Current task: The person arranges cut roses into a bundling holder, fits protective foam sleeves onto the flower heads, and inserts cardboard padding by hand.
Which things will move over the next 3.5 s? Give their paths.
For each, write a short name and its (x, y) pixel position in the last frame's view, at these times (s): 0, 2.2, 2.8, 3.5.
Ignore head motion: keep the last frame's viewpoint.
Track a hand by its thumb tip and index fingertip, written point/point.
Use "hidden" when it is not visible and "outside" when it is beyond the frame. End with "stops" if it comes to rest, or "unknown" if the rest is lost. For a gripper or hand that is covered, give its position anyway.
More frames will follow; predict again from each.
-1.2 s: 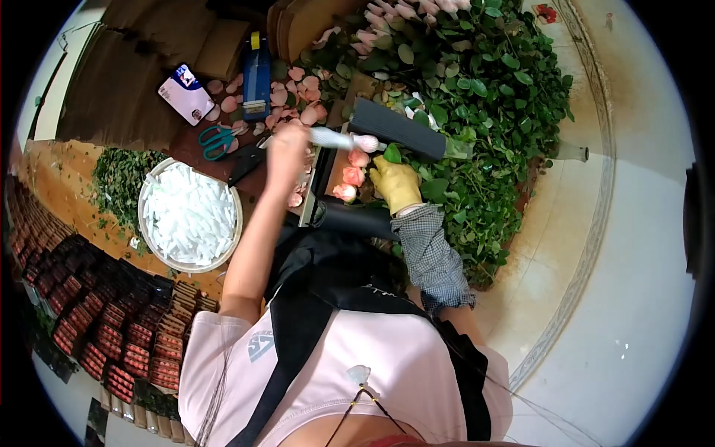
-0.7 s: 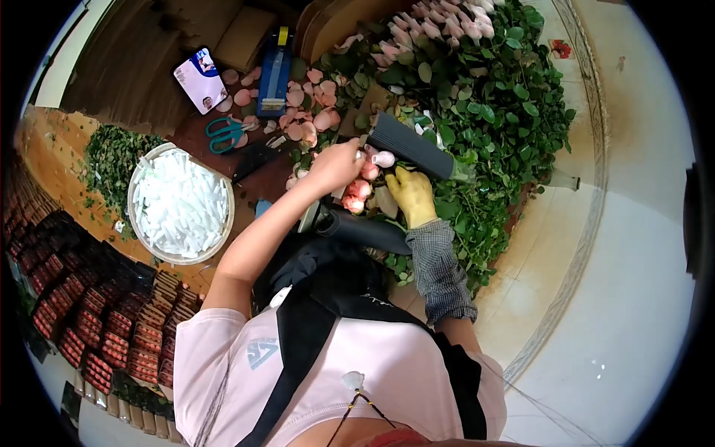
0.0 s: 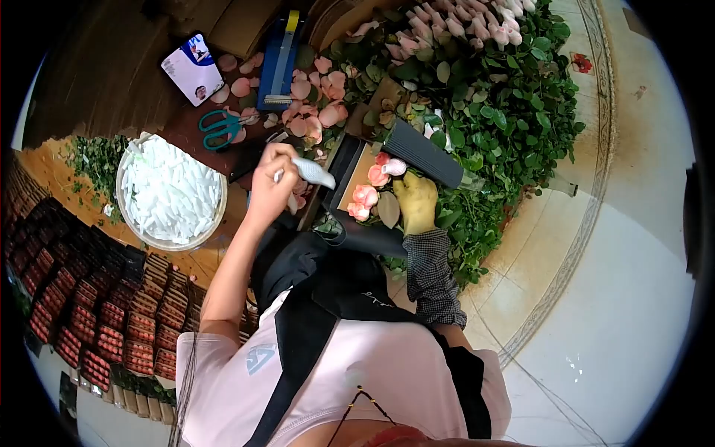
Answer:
pink rose with leafy stem: (394, 167) (508, 436) (456, 342) hidden
left hand: (295, 164)/(291, 173) (383, 204)/(398, 191) stops
right hand: (395, 178)/(401, 178) (514, 425)/(516, 418) (448, 337)/(445, 341) (494, 187)/(499, 181)

